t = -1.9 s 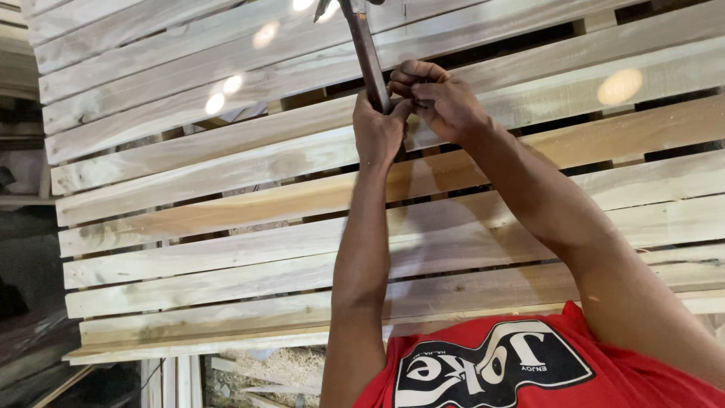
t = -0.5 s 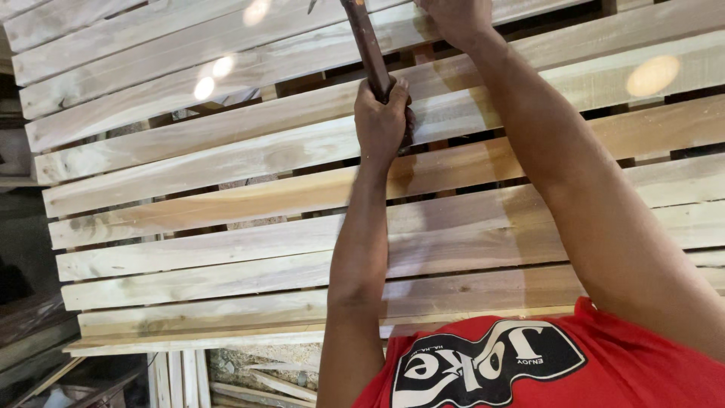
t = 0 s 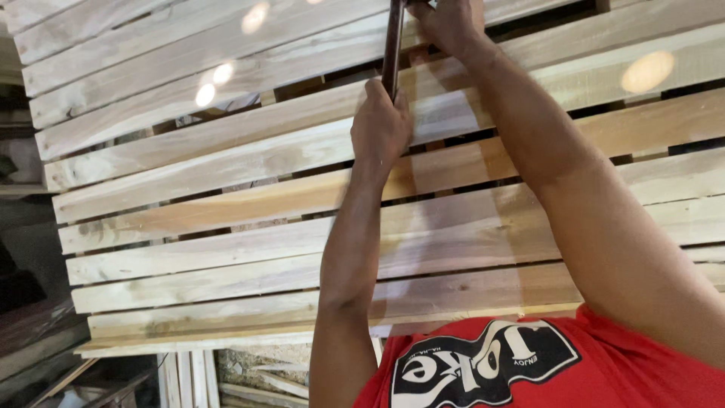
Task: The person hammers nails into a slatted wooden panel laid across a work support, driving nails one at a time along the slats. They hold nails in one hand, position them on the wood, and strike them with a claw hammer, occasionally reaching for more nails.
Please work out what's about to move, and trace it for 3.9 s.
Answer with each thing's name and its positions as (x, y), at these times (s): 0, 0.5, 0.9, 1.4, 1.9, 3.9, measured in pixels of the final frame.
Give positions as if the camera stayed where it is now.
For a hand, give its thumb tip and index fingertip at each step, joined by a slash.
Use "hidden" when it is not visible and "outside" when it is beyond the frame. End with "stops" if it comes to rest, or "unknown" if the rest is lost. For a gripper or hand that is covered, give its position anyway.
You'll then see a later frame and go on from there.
claw hammer with dark handle: (393, 40) (384, 41) (373, 69) (368, 77) (358, 81) (366, 118)
small bunch of nails: hidden hidden (432, 105) (437, 93) (409, 123) (475, 43)
left hand: (403, 84)/(383, 91) (401, 90)/(380, 93) (425, 107)/(399, 105) (409, 119)/(391, 109) (397, 122)/(380, 115) (386, 157)/(375, 158)

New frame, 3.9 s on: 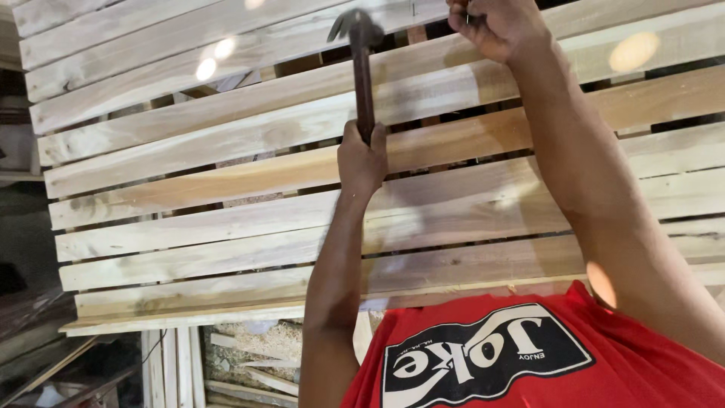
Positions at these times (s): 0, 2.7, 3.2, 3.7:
claw hammer with dark handle: (362, 85) (349, 53) (383, 140) (373, 132)
left hand: (381, 123)/(370, 126) (351, 66)/(319, 89) (389, 169)/(370, 173) (386, 166)/(381, 170)

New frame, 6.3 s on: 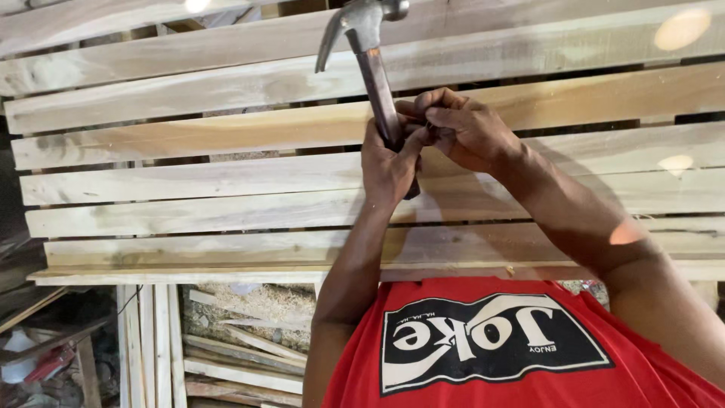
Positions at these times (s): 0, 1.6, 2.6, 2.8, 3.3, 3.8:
claw hammer with dark handle: (377, 88) (417, 71) (394, 125) (388, 131) stops
small bunch of nails: (431, 128) (464, 25) (538, 36) (540, 57) (497, 75) (456, 38)
left hand: (424, 129)/(407, 120) (425, 119)/(406, 115) (404, 161)/(392, 162) (401, 163)/(392, 168) (402, 162)/(393, 168) (402, 155)/(391, 157)
right hand: (430, 111)/(421, 106) (456, 26)/(456, 16) (547, 23)/(542, 27) (542, 44)/(541, 38) (499, 52)/(500, 56) (454, 48)/(457, 39)

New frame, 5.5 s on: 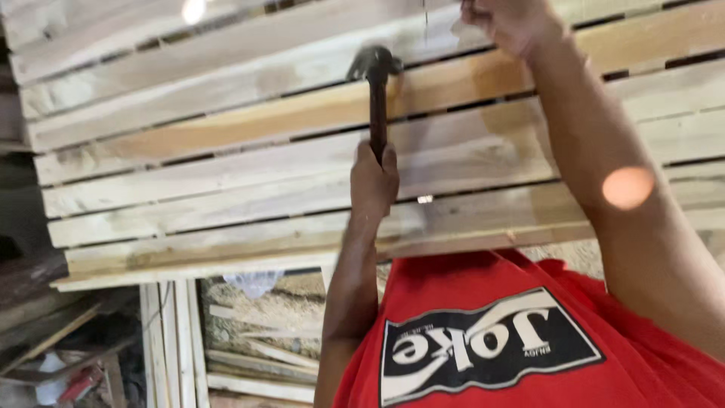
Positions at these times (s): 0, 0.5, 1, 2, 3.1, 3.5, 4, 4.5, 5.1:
claw hammer with dark handle: (377, 116) (374, 122) (374, 118) (412, 92) (283, 160) stops
small bunch of nails: hidden (472, 30) (432, 31) hidden hidden hidden hidden hidden hidden
handful of dark nails: hidden hidden hidden hidden hidden hidden hidden (264, 263) (394, 274)
left hand: (390, 145)/(381, 148) (390, 148)/(380, 150) (389, 142)/(380, 147) (419, 127)/(400, 130) (258, 253)/(259, 251) (258, 231)/(260, 235) (266, 248)/(270, 247) (262, 263)/(265, 260) (390, 283)/(390, 276)

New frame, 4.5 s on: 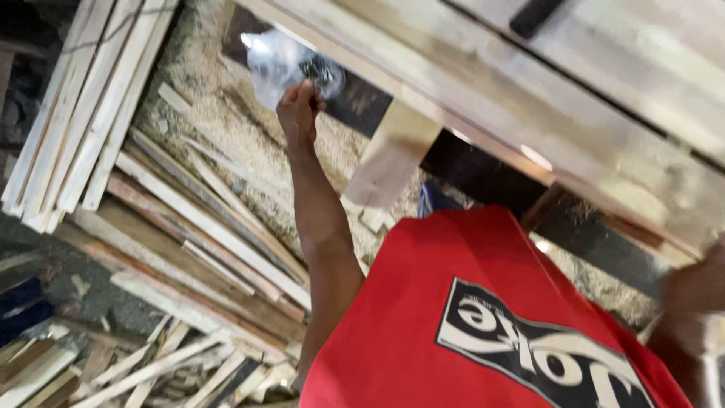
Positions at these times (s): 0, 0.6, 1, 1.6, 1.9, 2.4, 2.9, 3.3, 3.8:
claw hammer with dark handle: (542, 9) (542, 9) (542, 9) (542, 9) (542, 9) (542, 9) outside outside outside
handful of dark nails: (308, 82) (497, 198) (628, 180) (711, 137) (695, 139) outside outside outside outside
left hand: (308, 79)/(312, 79) (488, 205)/(490, 197) (651, 185)/(629, 171) (695, 112)/(690, 109) (697, 99)/(696, 98) outside outside outside outside
right hand: (718, 233)/outside (536, 170)/(490, 173) (650, 136)/(636, 140) outside (718, 106)/(698, 106) outside outside outside outside

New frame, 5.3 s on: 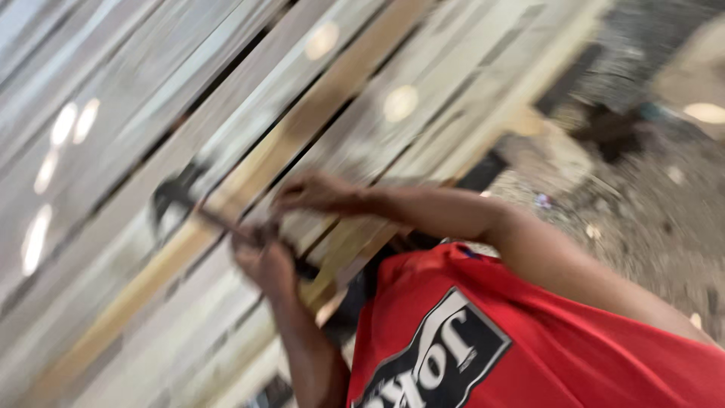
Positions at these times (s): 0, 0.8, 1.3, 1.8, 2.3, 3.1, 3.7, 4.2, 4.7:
claw hammer with dark handle: (221, 220) (234, 289) (243, 229) (255, 220) (255, 213) (254, 223) (238, 252) (248, 259) (256, 234)
handful of dark nails: hidden (264, 157) (265, 166) (270, 168) (309, 208) (317, 208) (278, 166) (280, 174) (282, 181)
left hand: (268, 221)/(256, 224) (267, 290)/(263, 296) (263, 249)/(255, 255) (271, 233)/(261, 244) (293, 219)/(272, 220) (294, 237)/(276, 238) (272, 256)/(261, 263) (277, 264)/(270, 272) (274, 253)/(263, 259)
right hand: (281, 208)/(278, 204) (254, 168)/(254, 168) (260, 176)/(261, 174) (259, 176)/(263, 168) (280, 175)/(275, 215) (306, 224)/(306, 222) (274, 180)/(275, 174) (270, 186)/(267, 181) (272, 189)/(267, 187)

